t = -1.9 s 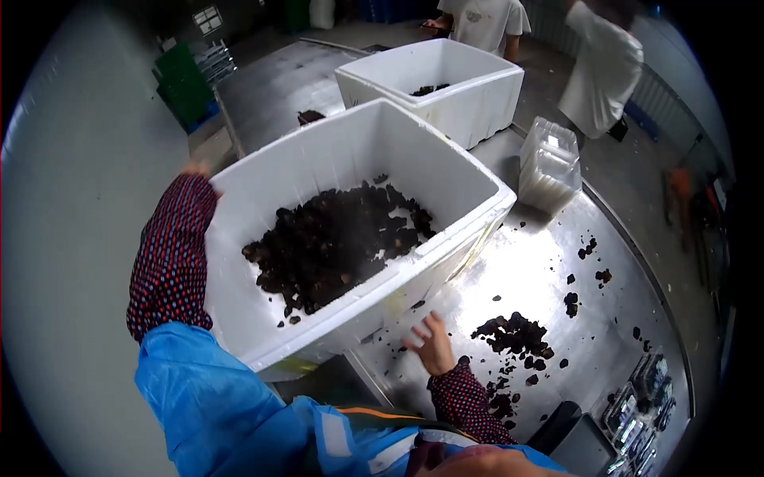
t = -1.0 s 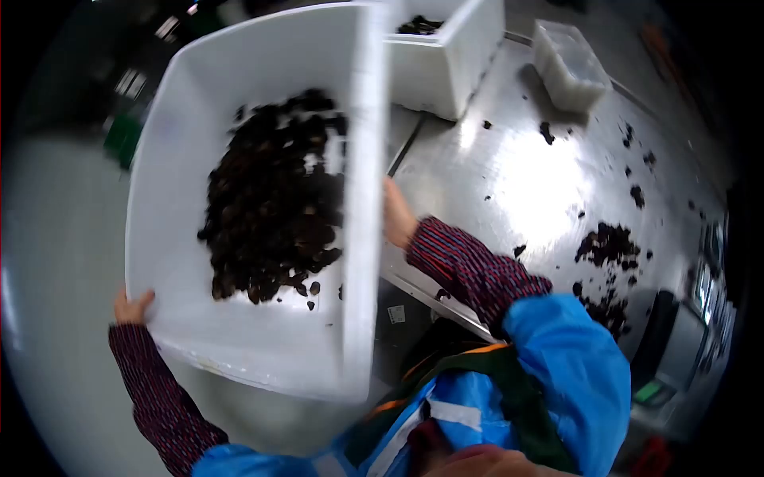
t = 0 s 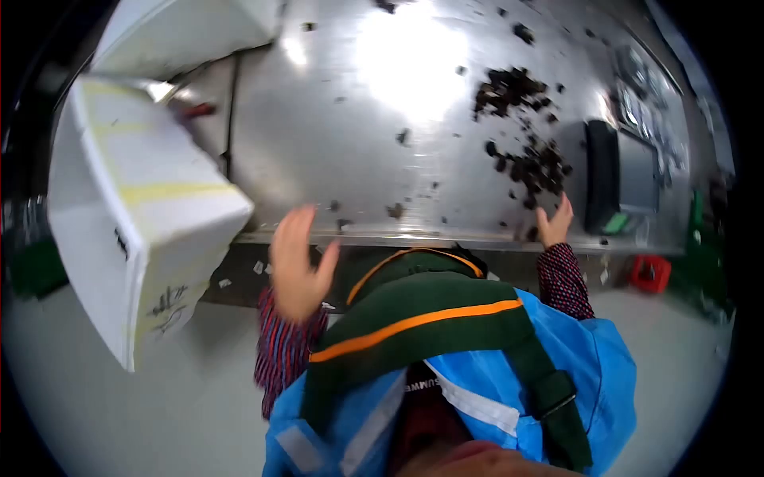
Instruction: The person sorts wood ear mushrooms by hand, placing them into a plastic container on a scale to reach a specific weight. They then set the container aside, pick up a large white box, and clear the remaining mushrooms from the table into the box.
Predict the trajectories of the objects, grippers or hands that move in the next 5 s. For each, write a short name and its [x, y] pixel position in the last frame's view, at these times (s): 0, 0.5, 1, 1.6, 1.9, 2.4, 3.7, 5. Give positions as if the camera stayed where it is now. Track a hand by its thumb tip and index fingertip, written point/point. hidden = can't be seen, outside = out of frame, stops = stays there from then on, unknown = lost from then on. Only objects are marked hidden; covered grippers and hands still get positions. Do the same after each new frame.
pile of loose wood ear mushrooms: [523, 125] [525, 122] [526, 85] [522, 37] [522, 37] [522, 37] [522, 129] [613, 275]
left hand: [319, 247]/[295, 214] [501, 151]/[503, 130] [493, 65]/[495, 57] [488, 12]/[488, 5] outside outside [552, 129]/[546, 121] [661, 141]/[661, 123]
right hand: [539, 207]/[563, 191] [550, 152]/[555, 134] [560, 89]/[557, 84] outside [553, 19]/[546, 18] outside [555, 132]/[550, 123] [671, 190]/[669, 176]

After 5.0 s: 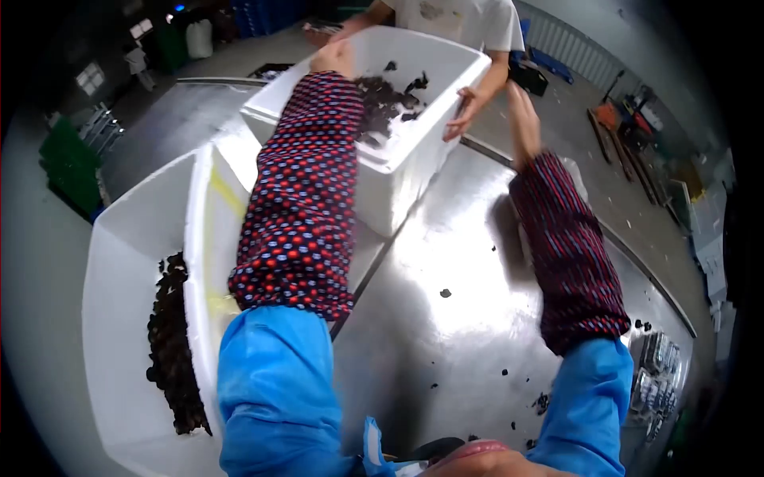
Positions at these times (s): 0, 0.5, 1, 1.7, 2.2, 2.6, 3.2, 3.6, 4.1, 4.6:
pile of loose wood ear mushrooms: [541, 405] [541, 405] hidden [581, 455] stops

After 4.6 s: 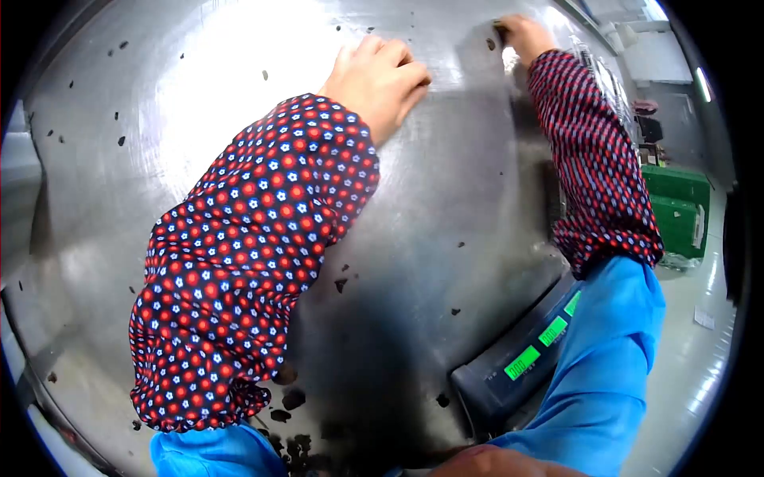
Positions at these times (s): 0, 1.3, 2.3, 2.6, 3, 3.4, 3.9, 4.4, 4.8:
pile of loose wood ear mushrooms: [289, 444] outside outside hidden hidden hidden outside outside outside
left hand: [418, 97]/[412, 77] [253, 475]/[231, 456] outside unknown
right hand: [509, 35]/[498, 26] [266, 457]/[245, 439] outside unknown

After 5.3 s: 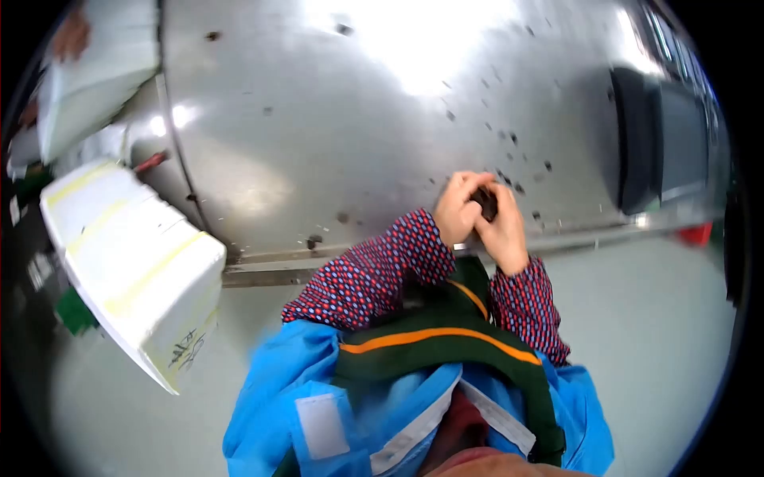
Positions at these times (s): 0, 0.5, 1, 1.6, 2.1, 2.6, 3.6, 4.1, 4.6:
pile of loose wood ear mushrooms: [483, 200] [163, 136] hidden hidden hidden hidden hidden hidden hidden
left hand: [472, 200]/[487, 178] [218, 94]/[216, 91] unknown
right hand: [474, 208]/[484, 187] [168, 182]/[140, 171] [293, 188]/[300, 188] [531, 167]/[544, 159] [491, 198]/[502, 170] [371, 230]/[369, 213] [401, 285]/[404, 276] [494, 309]/[481, 307] [587, 303]/[587, 296]

